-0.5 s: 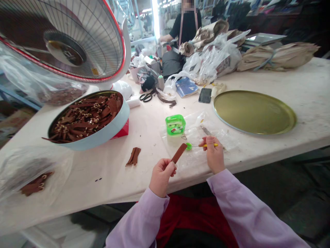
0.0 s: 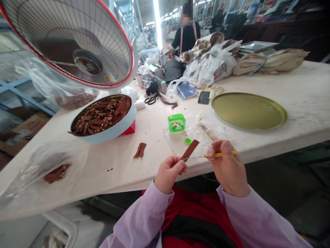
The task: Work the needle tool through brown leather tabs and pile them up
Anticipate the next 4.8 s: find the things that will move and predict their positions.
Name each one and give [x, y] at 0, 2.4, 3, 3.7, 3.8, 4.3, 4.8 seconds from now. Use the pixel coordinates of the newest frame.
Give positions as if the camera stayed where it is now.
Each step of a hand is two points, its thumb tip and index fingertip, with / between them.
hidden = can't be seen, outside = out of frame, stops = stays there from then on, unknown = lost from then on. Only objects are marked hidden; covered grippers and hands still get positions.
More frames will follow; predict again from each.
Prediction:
yellow-handled needle tool: [218, 155] [186, 175] [202, 179] [197, 177] [195, 176] [197, 175] [200, 179]
brown leather tab: hidden hidden [202, 167] [192, 160] [191, 160] [189, 161] [194, 164]
left hand: [186, 161]/[184, 163] [95, 106]/[96, 106] [187, 177]/[186, 172] [182, 179]/[180, 184] [181, 177]/[179, 182] [186, 182]/[180, 178] [188, 180]/[179, 181]
right hand: [227, 142]/[213, 145] [172, 172]/[169, 173] [187, 170]/[181, 169] [182, 173]/[181, 173] [181, 172]/[181, 172] [183, 174]/[185, 177] [185, 173]/[185, 177]

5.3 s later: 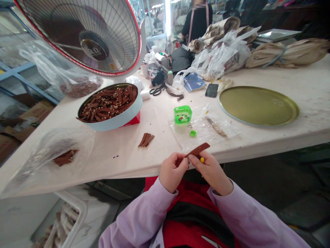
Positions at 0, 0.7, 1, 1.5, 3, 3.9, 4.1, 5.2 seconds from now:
yellow-handled needle tool: [202, 161] [210, 126] [211, 127] [226, 139] [188, 153] [188, 152] [189, 155] hidden
brown leather tab: [198, 150] [183, 134] [184, 133] [199, 137] [142, 139] hidden hidden hidden
left hand: [188, 160]/[188, 160] [180, 141]/[179, 143] [181, 139]/[180, 141] [194, 148]/[191, 150] [140, 142]/[140, 144] [123, 108]/[121, 106] [119, 106]/[116, 105] [117, 95]/[118, 93]
right hand: [190, 155]/[189, 158] [212, 118]/[206, 123] [215, 118]/[209, 123] [239, 124]/[223, 132] [179, 148]/[177, 151] [176, 150]/[174, 154] [177, 153]/[175, 157] unknown

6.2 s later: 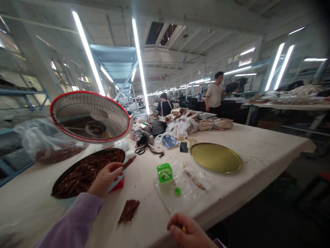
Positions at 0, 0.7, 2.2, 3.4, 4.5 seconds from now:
yellow-handled needle tool: [184, 229] [185, 226] [193, 229] [192, 184] [194, 218]
brown leather tab: [127, 164] [175, 212] [189, 215] [171, 192] [184, 207]
left hand: [124, 169]/[122, 167] [169, 214]/[167, 209] [178, 226]/[178, 227] [170, 200]/[169, 205] [180, 222]/[177, 224]
right hand: [171, 221]/[170, 225] [171, 226]/[174, 232] [179, 223]/[179, 231] [193, 175]/[190, 181] [182, 215]/[184, 224]

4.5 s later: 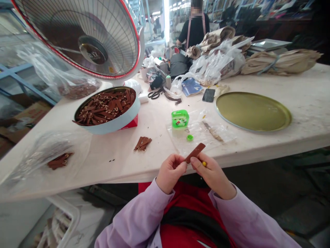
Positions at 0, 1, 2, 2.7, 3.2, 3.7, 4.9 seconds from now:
yellow-handled needle tool: [204, 164] [185, 158] [207, 204] [231, 247] [220, 245] outside [220, 198]
brown leather tab: hidden hidden [200, 181] [215, 211] [212, 213] outside [220, 180]
left hand: [187, 163]/[184, 164] [111, 112]/[108, 115] [189, 199]/[182, 201] outside/[194, 226] outside/[186, 227] outside/[193, 232] [206, 193]/[200, 185]
right hand: [191, 159]/[191, 165] [174, 155]/[172, 156] [188, 194]/[187, 192] [202, 236]/[204, 230] [195, 232]/[195, 227] [207, 237]/[200, 235] [204, 187]/[200, 189]

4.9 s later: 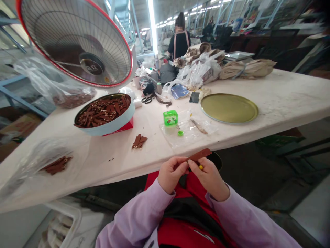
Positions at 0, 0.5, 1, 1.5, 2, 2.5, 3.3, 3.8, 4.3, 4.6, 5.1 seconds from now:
yellow-handled needle tool: [201, 167] [204, 169] [191, 139] [191, 126] [190, 127] [193, 134] [166, 146] [168, 144] [170, 143] [172, 142] [173, 146]
brown leather tab: [200, 155] [198, 158] [170, 139] [168, 130] [172, 130] [170, 136] [150, 140] hidden hidden hidden hidden
brown leather tab: hidden hidden hidden hidden hidden hidden hidden hidden [118, 114] [168, 134] [168, 137]
left hand: [189, 164]/[187, 162] [191, 168]/[187, 171] [165, 145]/[164, 149] [164, 135]/[163, 139] [169, 136]/[169, 141] [165, 144]/[164, 147] [144, 147]/[145, 149] [113, 113]/[110, 117] [121, 117]/[120, 121] [162, 146]/[158, 148] [162, 147]/[160, 152]
right hand: [188, 162]/[186, 165] [189, 166]/[187, 167] [194, 126]/[189, 129] [191, 120]/[188, 124] [195, 117]/[190, 122] [201, 123]/[192, 128] [156, 146]/[158, 146] unknown

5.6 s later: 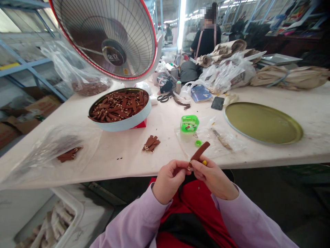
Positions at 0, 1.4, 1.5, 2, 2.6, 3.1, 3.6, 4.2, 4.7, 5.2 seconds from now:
yellow-handled needle tool: [204, 163] [209, 168] [208, 167] [220, 143] [219, 137] [222, 146] [217, 161] [196, 156] [189, 155] [200, 155]
brown leather tab: [200, 152] [205, 157] [204, 156] [194, 142] [192, 138] [201, 142] [205, 154] [157, 141] hidden hidden
left hand: [189, 170]/[188, 167] [196, 166]/[192, 166] [196, 163]/[192, 165] [189, 147]/[188, 152] [189, 142]/[187, 147] [195, 149]/[193, 154] [198, 161]/[195, 164] [156, 150]/[155, 152] [114, 109]/[114, 109] [153, 134]/[157, 133]
right hand: [191, 161]/[192, 164] [193, 164]/[192, 166] [192, 162]/[191, 165] [224, 132]/[218, 133] [224, 129]/[217, 134] [234, 134]/[221, 140] [206, 154]/[207, 165] [184, 154]/[182, 152] [179, 151]/[178, 154] [185, 154]/[183, 151]

